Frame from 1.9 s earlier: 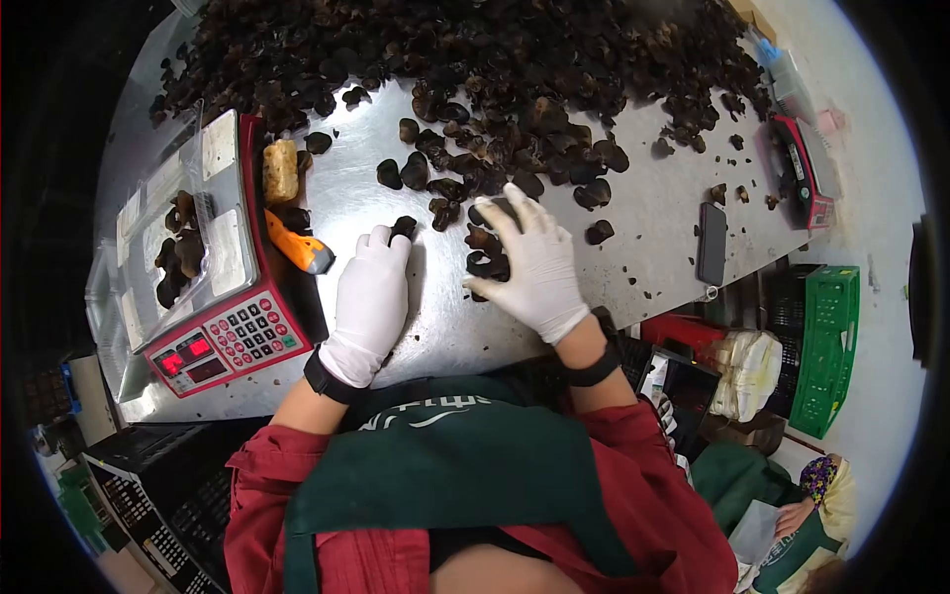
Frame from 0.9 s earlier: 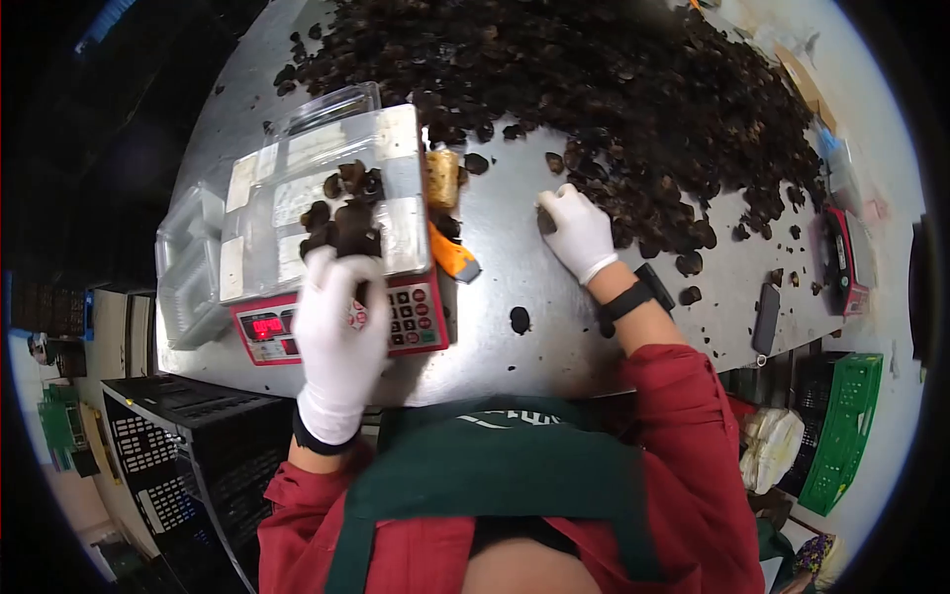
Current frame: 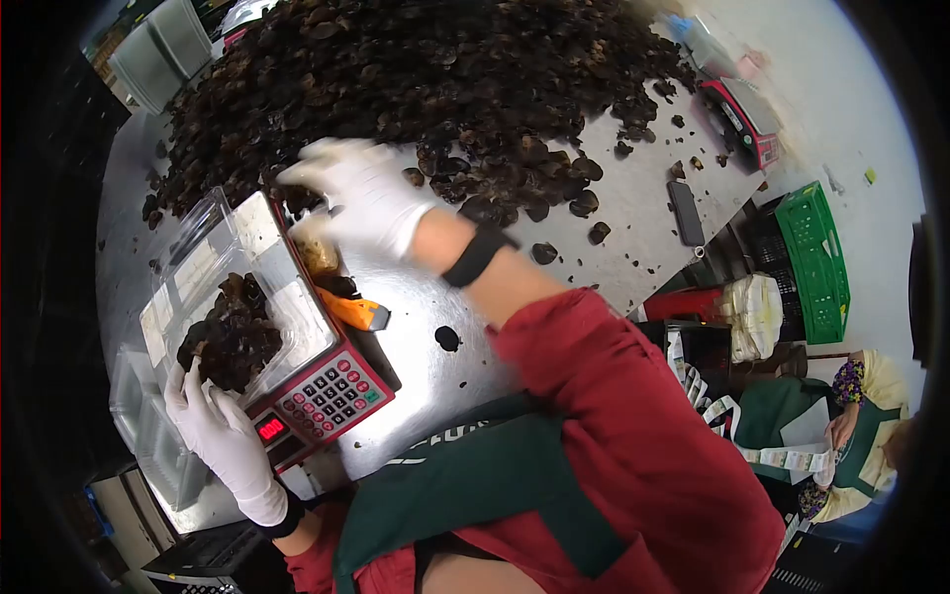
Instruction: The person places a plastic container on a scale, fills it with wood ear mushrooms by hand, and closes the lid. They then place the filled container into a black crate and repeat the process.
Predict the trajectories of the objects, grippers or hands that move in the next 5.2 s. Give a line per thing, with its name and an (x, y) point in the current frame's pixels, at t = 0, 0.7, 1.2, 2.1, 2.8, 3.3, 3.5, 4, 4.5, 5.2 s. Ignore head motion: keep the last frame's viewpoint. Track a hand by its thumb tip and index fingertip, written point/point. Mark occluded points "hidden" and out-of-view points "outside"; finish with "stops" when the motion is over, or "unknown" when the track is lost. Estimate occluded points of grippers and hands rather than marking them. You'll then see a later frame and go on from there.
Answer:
bunch of large wood ear mushrooms: hidden (520, 173) (569, 208) (600, 228) (535, 181) (198, 353) (206, 348) (226, 336) hidden hidden
bunch of large wood ear mushrooms: hidden hidden hidden hidden hidden hidden hidden hidden (570, 188) (556, 164)
left hand: (211, 395)/(192, 359) (410, 397)/(429, 364) (449, 388)/(467, 364) (457, 386)/(480, 364) (353, 418)/(365, 398) (175, 400)/(143, 369) (207, 392)/(170, 356) (186, 376)/(172, 341) (185, 362)/(178, 336) (187, 370)/(172, 345)
right hand: (313, 231)/(301, 177) (518, 188)/(516, 151) (578, 180)/(567, 181) (596, 228)/(607, 197) (526, 154)/(495, 170) (204, 357)/(177, 323) (218, 371)/(170, 326) (525, 186)/(515, 162) (599, 282)/(593, 270) (554, 161)/(553, 154)

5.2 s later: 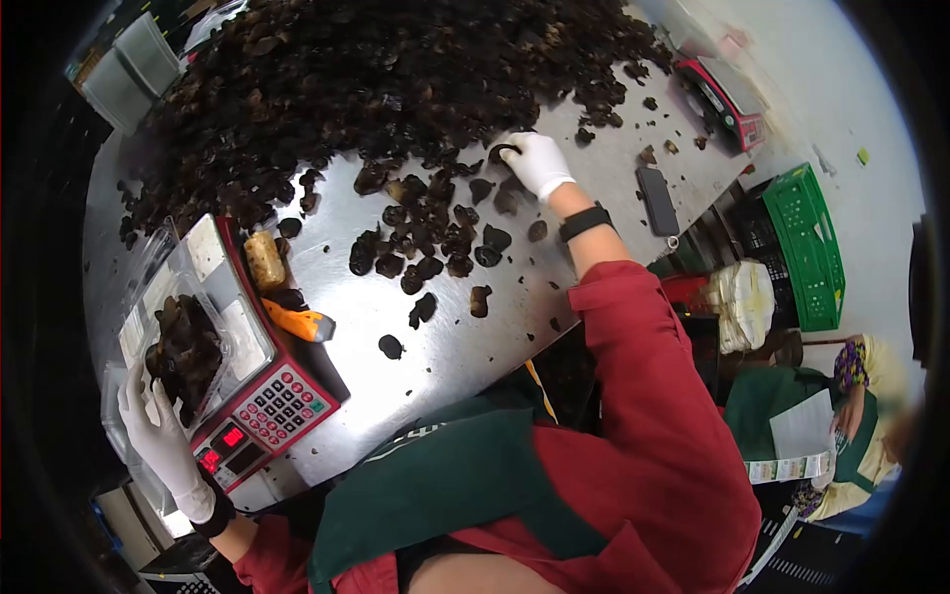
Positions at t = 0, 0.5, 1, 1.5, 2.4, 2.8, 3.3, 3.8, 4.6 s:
clear plastic clamshell container: (181, 339) (181, 339) (181, 339) (181, 339) (179, 360) (181, 366) (141, 432) (197, 339) outside
bunch of large wood ear mushrooms: (505, 157) (421, 184) (148, 376) (171, 360) hidden hidden hidden hidden hidden
left hand: (154, 386)/(139, 364) (119, 437)/(101, 420) (100, 478)/(79, 465) (96, 338)/(89, 331) (183, 442)/(158, 417) (187, 437)/(161, 411) unknown
right hand: (503, 155)/(503, 147) (404, 153)/(394, 168) (144, 378)/(135, 363) (212, 269)/(197, 248) (231, 332)/(210, 291) (237, 326)/(218, 290) (303, 286)/(302, 275) (280, 355)/(267, 351) (205, 514)/(207, 486)

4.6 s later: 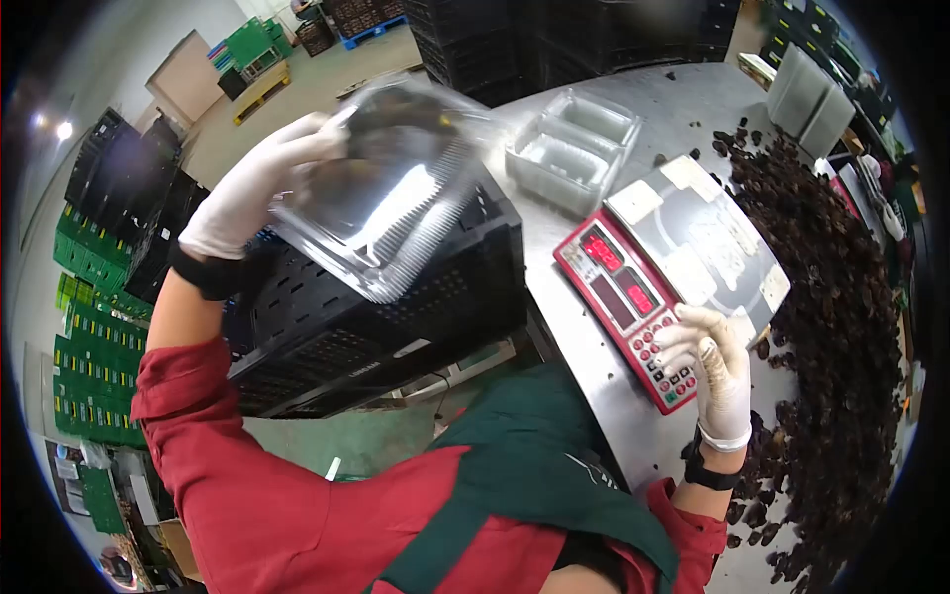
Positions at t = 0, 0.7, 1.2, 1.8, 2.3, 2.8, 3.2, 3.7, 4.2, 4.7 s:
clear plastic clamshell container: (383, 181) (396, 218) hidden hidden hidden hidden hidden hidden hidden hidden
clear plastic clamshell container: hidden (584, 146) (589, 142) (608, 84) (734, 254) (724, 261) stops
handful of wood ear mushrooms: hidden hidden hidden hidden (743, 514) (767, 512) (779, 432) (790, 392) (738, 277) (739, 306)
left hand: (338, 142)/(346, 151) (509, 143)/(535, 111) (574, 184)/(582, 176) (595, 98)/(593, 95) (692, 332)/(731, 318) (709, 317)/(740, 305) (692, 300)/(723, 292) (680, 285)/(706, 269) (686, 299)/(705, 292) (702, 345)/(730, 346)
right hand: (712, 339)/(684, 312) (741, 510)/(744, 498) (693, 552)/(709, 545) (706, 554)/(720, 551) (747, 516)/(765, 504) (770, 505)/(775, 503) (772, 443)/(780, 438) (793, 397)/(796, 389) (739, 306)/(751, 293) (728, 498)/(745, 489)

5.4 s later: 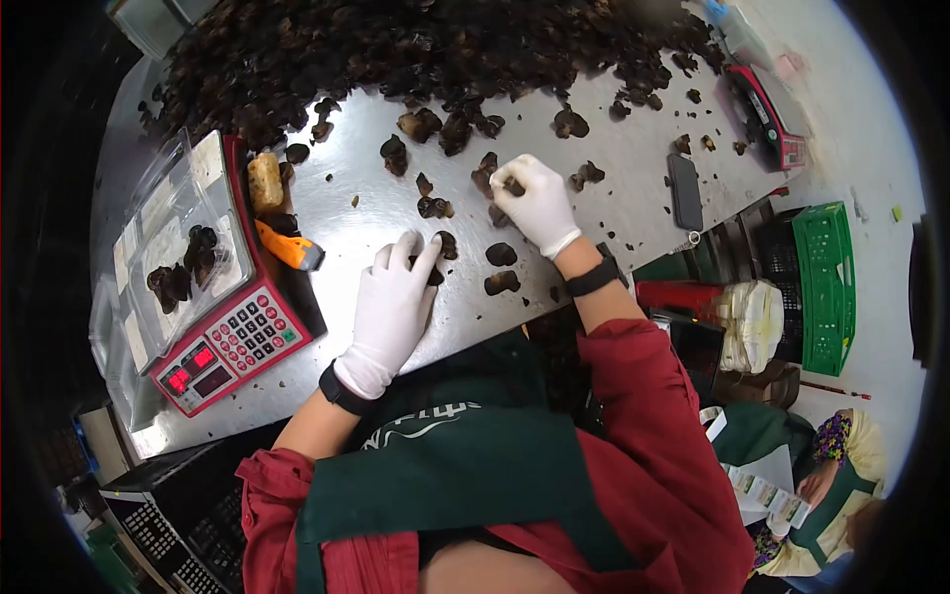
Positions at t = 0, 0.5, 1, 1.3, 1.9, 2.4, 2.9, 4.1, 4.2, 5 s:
small handful of wood ear mushrooms: (436, 258) (442, 251) (516, 273) (426, 295) (169, 360) (134, 307) hidden hidden hidden hidden
handful of wood ear mushrooms: (502, 186) (506, 174) (626, 165) (623, 180) (402, 142) (134, 212) (114, 257) (148, 224) (143, 236) (161, 279)
left hand: (426, 290)/(429, 245) (438, 264)/(444, 238) (502, 275)/(519, 246) (497, 275)/(507, 255) (172, 342)/(160, 322) (140, 291)/(115, 266) (122, 282)/(125, 243) (153, 269)/(136, 253) (157, 261)/(136, 242) (135, 301)/(123, 300)
right hand: (500, 188)/(502, 183) (503, 177)/(516, 150) (621, 139)/(620, 140) (616, 142)/(616, 153) (409, 77)/(390, 103) (115, 170)/(120, 193) (93, 210)/(95, 222) (113, 176)/(116, 202) (110, 181)/(112, 205) (157, 220)/(137, 221)

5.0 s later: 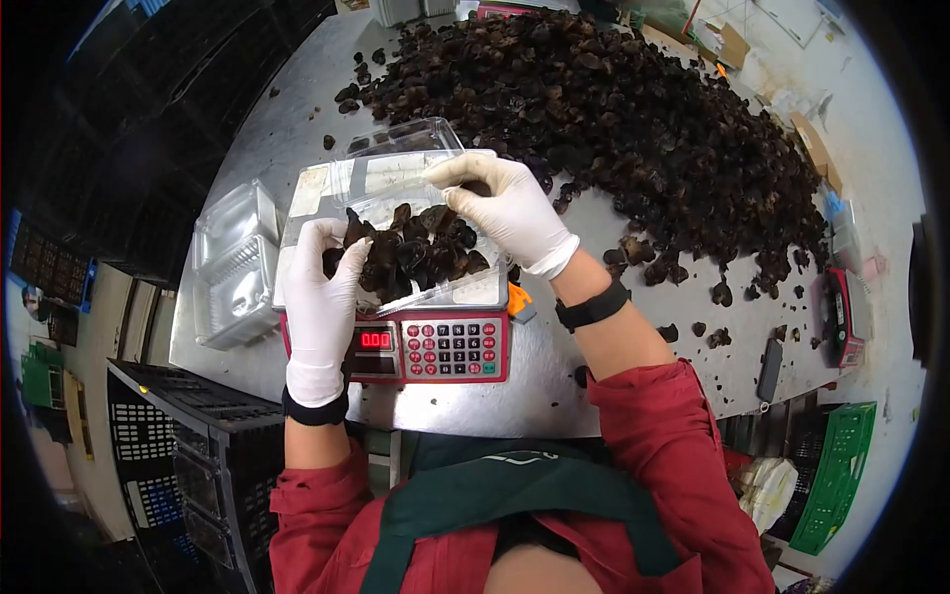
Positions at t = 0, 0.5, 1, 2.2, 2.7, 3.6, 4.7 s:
brown wood ear mushroom piece: (350, 238) (336, 232) (590, 374) (527, 391) (623, 400) hidden hidden
left hand: (359, 246)/(344, 234) (334, 238)/(340, 236) (554, 392)/(579, 360) (532, 399)/(528, 390) (620, 424)/(629, 399) (534, 431)/(558, 391) (529, 413)/(546, 393)
right hand: (454, 198)/(432, 182) (442, 176)/(442, 174) (566, 319)/(512, 328) (585, 359)/(588, 337) (633, 376)/(607, 376) (750, 292)/(761, 278) (667, 271)/(667, 239)

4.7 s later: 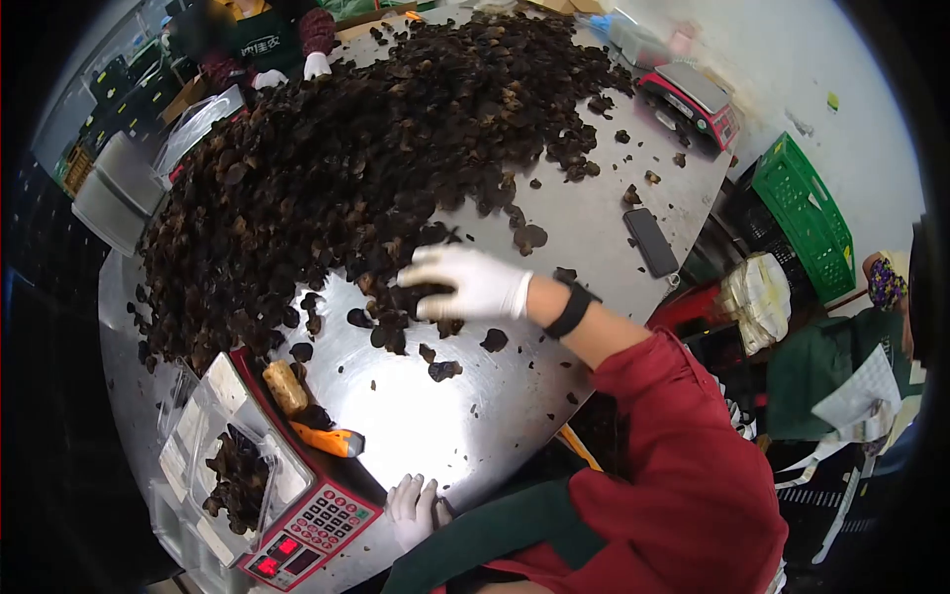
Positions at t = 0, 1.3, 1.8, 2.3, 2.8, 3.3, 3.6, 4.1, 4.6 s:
wood ear mushroom cluster: hidden hidden hidden (453, 317) (473, 378) (440, 430) (450, 441) (478, 449) (457, 455)
right hand: (423, 312)/(405, 275) (356, 240)/(336, 229) (403, 274)/(401, 265) (461, 294)/(469, 312) (479, 382)/(469, 364) (468, 441)/(456, 421) (476, 440)/(469, 435) (503, 454)/(503, 446) (470, 279)/(449, 270)

